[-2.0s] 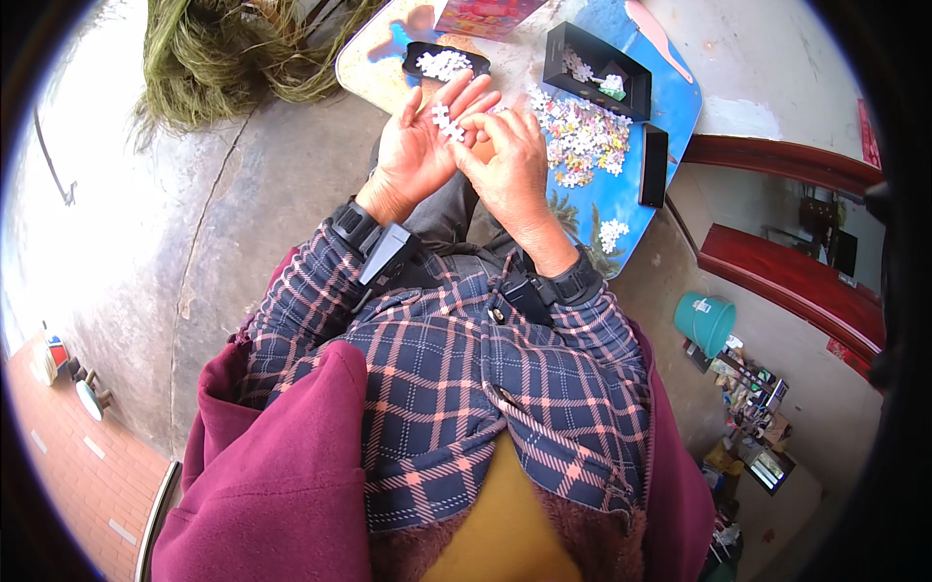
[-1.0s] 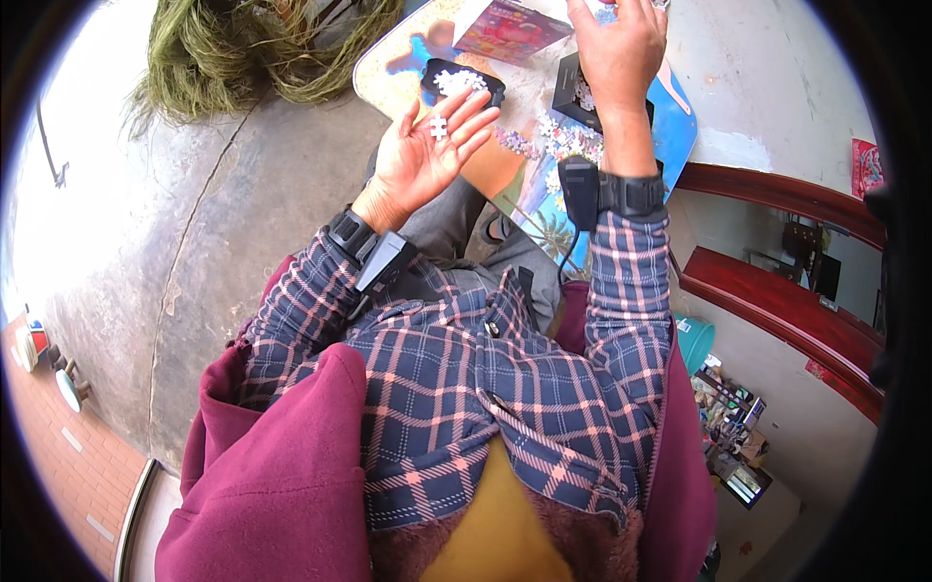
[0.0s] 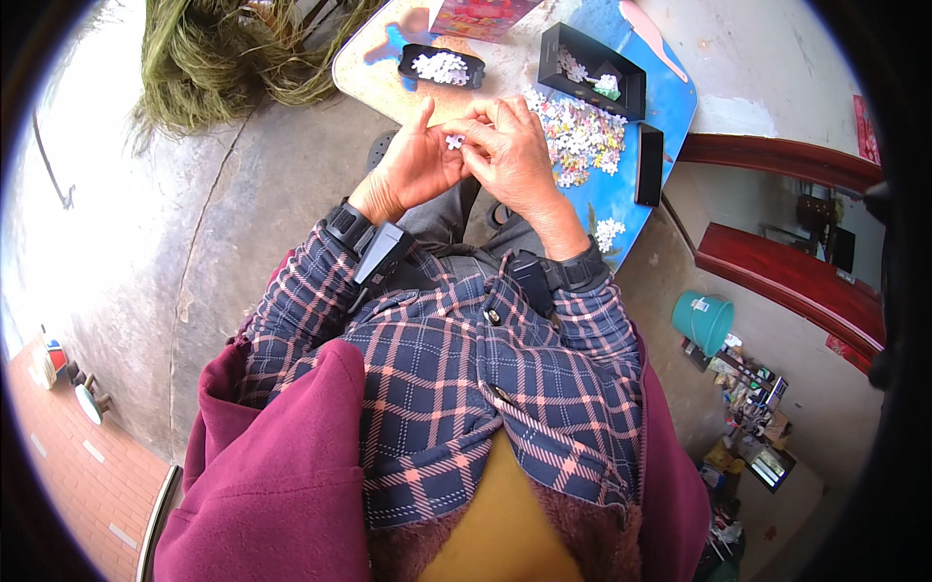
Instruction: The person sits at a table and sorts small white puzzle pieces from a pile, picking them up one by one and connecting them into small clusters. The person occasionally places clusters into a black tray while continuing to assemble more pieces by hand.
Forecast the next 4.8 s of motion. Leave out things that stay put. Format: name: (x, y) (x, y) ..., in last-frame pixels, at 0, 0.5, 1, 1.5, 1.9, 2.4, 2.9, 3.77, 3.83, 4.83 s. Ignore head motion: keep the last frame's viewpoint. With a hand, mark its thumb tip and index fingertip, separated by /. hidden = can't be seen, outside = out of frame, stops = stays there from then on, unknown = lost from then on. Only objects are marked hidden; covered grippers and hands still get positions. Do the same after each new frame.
handful of small puzzle pieces: hidden hidden hidden (580, 134) (581, 136) (545, 141) (482, 139) (477, 147) (477, 147) (473, 161)
white puzzle piece: (454, 141) (458, 71) hidden hidden hidden hidden hidden hidden hidden hidden
left hand: (423, 99)/(483, 117) (431, 108)/(476, 122) (474, 129)/(509, 145) (496, 139)/(524, 158) (492, 136)/(519, 155) (499, 112)/(527, 137) (474, 110)/(506, 119) (474, 120)/(501, 122) (474, 119)/(501, 122) (487, 133)/(495, 141)
right hand: (469, 144)/(457, 125) (457, 78)/(463, 61) (577, 139)/(605, 118) (567, 145)/(594, 122) (585, 138)/(589, 122) (550, 146)/(544, 130) (519, 144)/(515, 119) (502, 152)/(510, 148) (499, 154)/(506, 150) (517, 138)/(519, 145)

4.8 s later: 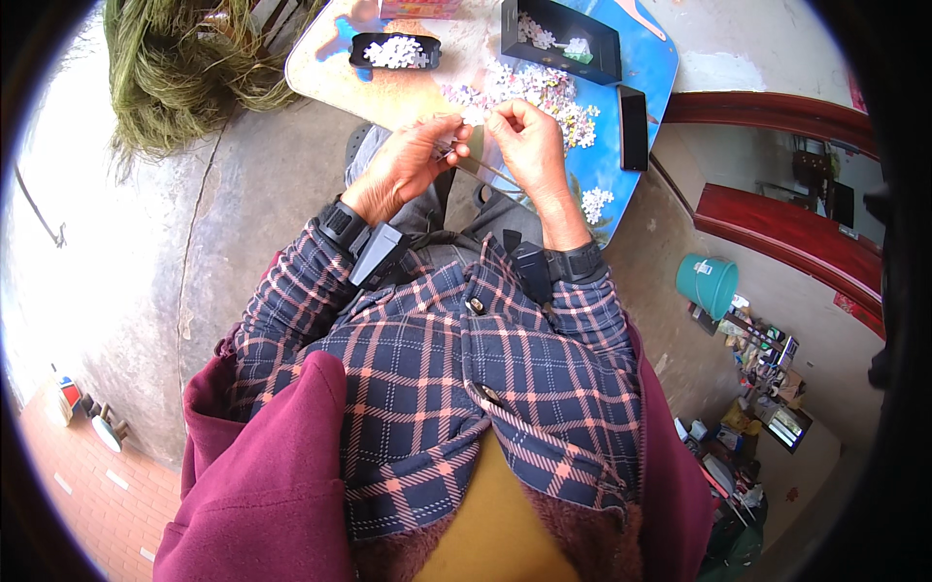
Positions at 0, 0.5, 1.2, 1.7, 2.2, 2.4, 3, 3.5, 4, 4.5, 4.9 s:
handful of small puzzle pieces: (444, 144) (443, 144) (432, 140) (431, 140) (426, 140) (427, 139) (408, 126) (396, 125) (411, 123) (426, 129) (419, 137)
white puzzle piece: hidden hidden hidden (461, 114) (456, 118) (457, 117) (453, 86) (431, 61) hidden hidden hidden
left hand: (455, 114)/(466, 121) (454, 115)/(467, 121) (445, 109)/(446, 121) (448, 107)/(447, 122) (445, 104)/(438, 120) (446, 105)/(444, 119) (398, 109)/(429, 99) (384, 108)/(412, 101) (383, 92)/(436, 87) (413, 102)/(437, 104) (421, 108)/(434, 112)
right hand: (487, 115)/(491, 122) (481, 121)/(482, 117) (546, 42)/(550, 34) (468, 116)/(467, 120) (459, 123)/(460, 129) (460, 120)/(459, 124) (460, 85)/(455, 92) (436, 62)/(436, 70) (437, 118)/(440, 106) (449, 112)/(454, 117) (454, 107)/(458, 116)

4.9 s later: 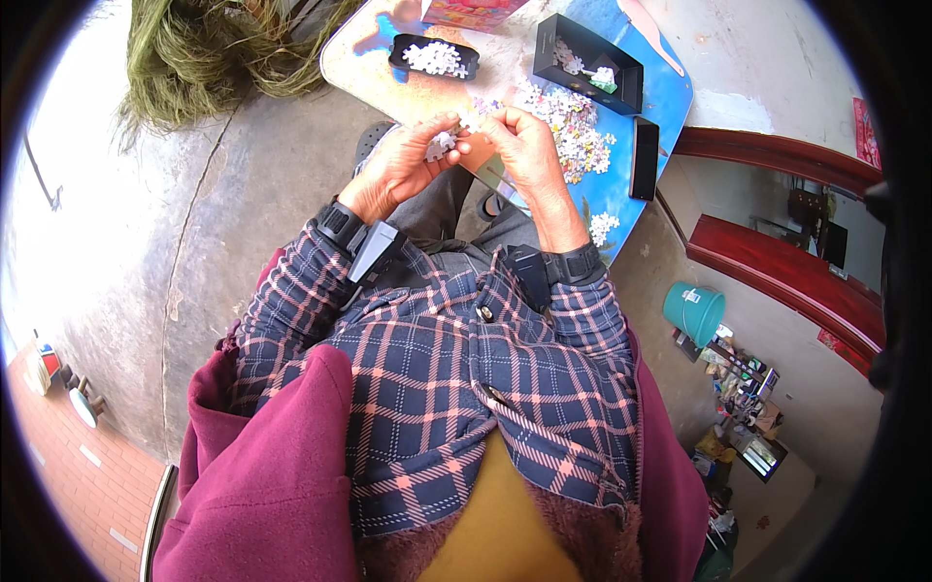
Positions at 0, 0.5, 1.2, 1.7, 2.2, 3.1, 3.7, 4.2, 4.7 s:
right hand: (480, 119)/(482, 128) (489, 115)/(486, 125) (526, 90)/(520, 91) (494, 129)/(494, 117) (489, 121)/(487, 121) (476, 97)/(473, 105) (485, 121)/(482, 111) (487, 108)/(484, 112) (524, 90)/(520, 92)

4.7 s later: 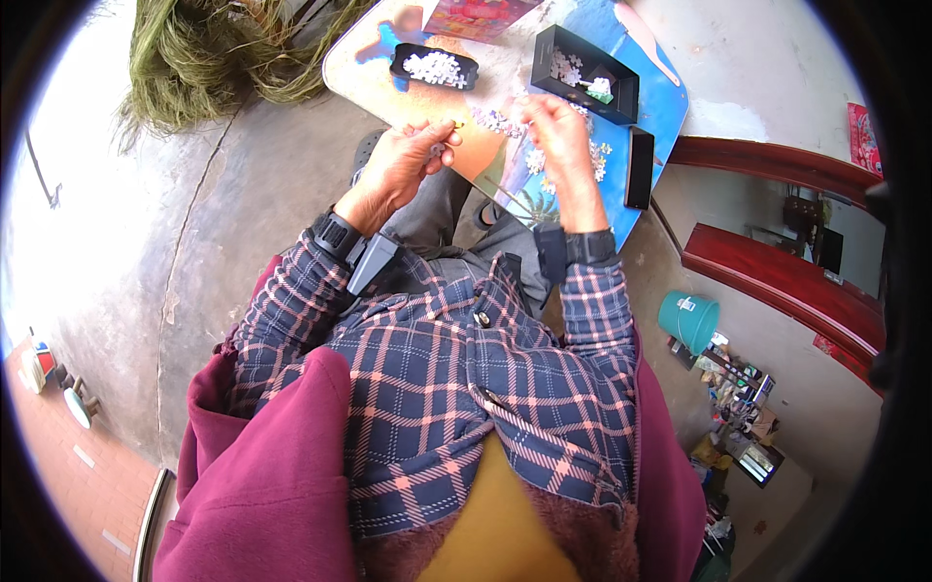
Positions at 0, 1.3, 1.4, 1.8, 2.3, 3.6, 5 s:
white puzzle piece: hidden (470, 124) (470, 125) (581, 65) hidden hidden hidden
left hand: (446, 123)/(457, 129) (452, 126)/(452, 135) (453, 127)/(454, 136) (416, 103)/(462, 112) (415, 106)/(468, 112) (424, 115)/(462, 123) (428, 114)/(457, 122)
right hand: (523, 100)/(519, 102) (489, 122)/(483, 121) (486, 124)/(479, 123) (582, 77)/(576, 83) (466, 144)/(465, 125) (464, 157)/(465, 137) (463, 137)/(469, 135)

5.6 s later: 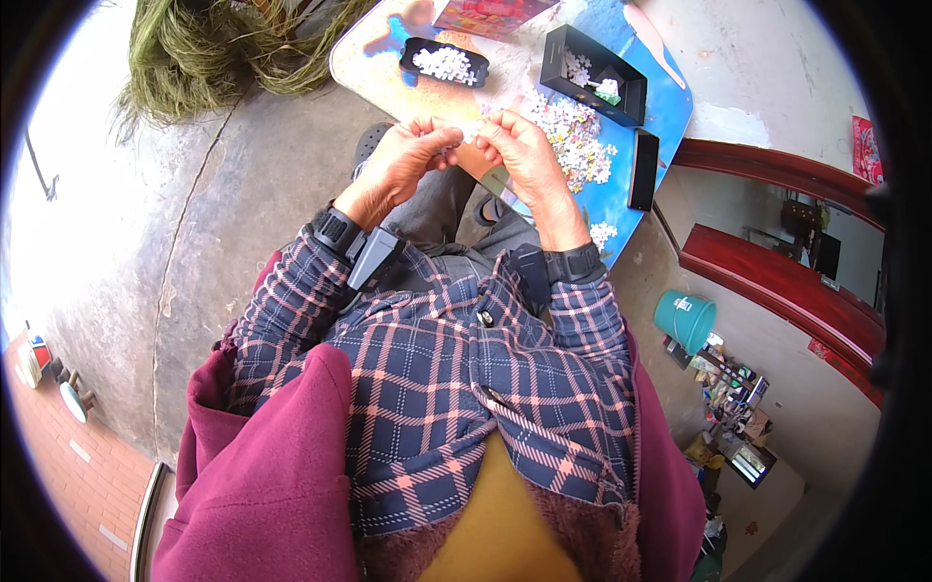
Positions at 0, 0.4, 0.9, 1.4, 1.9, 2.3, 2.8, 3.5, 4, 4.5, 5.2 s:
handful of small puzzle pieces: (441, 151) hidden hidden hidden (444, 143) (446, 138) (453, 143) (436, 141) (434, 135) (433, 133) (444, 143)
white puzzle piece: hidden hidden (445, 111) (469, 129) (597, 71) hidden hidden hidden hidden hidden hidden
left hand: (455, 133)/(457, 137) (446, 119)/(447, 127) (437, 112)/(437, 121) (455, 127)/(455, 135) (436, 104)/(477, 117) (425, 99)/(477, 105) (429, 102)/(477, 109) (421, 104)/(466, 105) (414, 103)/(462, 107) (409, 96)/(460, 98) (424, 103)/(471, 113)
right hand: (477, 128)/(477, 132) (487, 116)/(486, 122) (480, 79)/(476, 89) (478, 117)/(473, 119) (600, 74)/(597, 74) (501, 129)/(502, 121) (473, 149)/(475, 129) (461, 143)/(459, 131) (471, 95)/(474, 94) (464, 130)/(462, 113) (466, 143)/(466, 126)

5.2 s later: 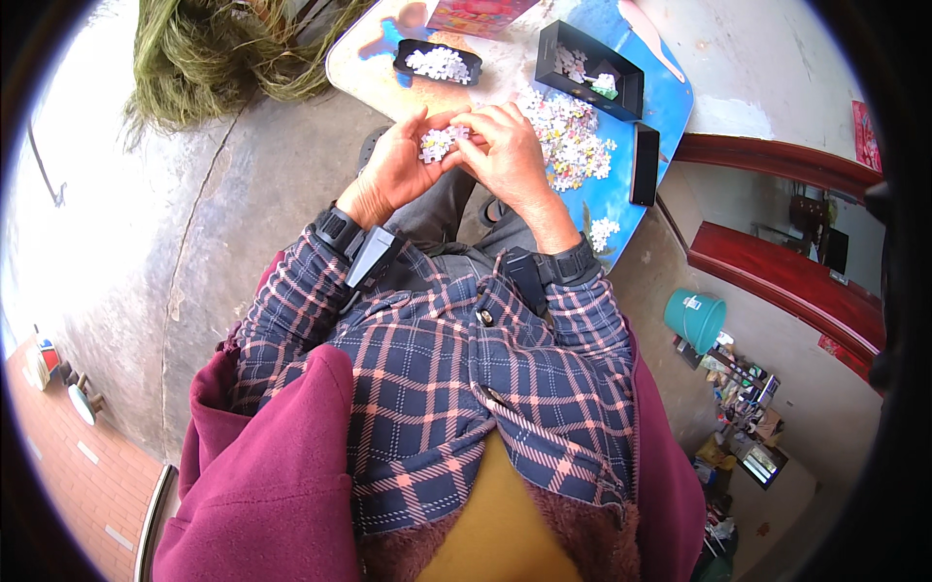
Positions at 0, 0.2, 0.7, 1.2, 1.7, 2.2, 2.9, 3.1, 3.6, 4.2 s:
left hand: (420, 104)/(467, 112) (418, 107)/(462, 114) (411, 97)/(461, 98) (419, 101)/(465, 102) (445, 118)/(473, 111) (451, 126)/(467, 114) (413, 93)/(465, 95) (414, 94)/(467, 99) (427, 103)/(481, 115) (438, 117)/(467, 128)
right hand: (462, 142)/(461, 125) (468, 128)/(465, 119) outside (467, 138)/(470, 126) (497, 116)/(492, 125) (493, 112)/(489, 119) (537, 1)/(544, 6) (482, 111)/(484, 98) (473, 137)/(476, 123) (482, 81)/(483, 83)

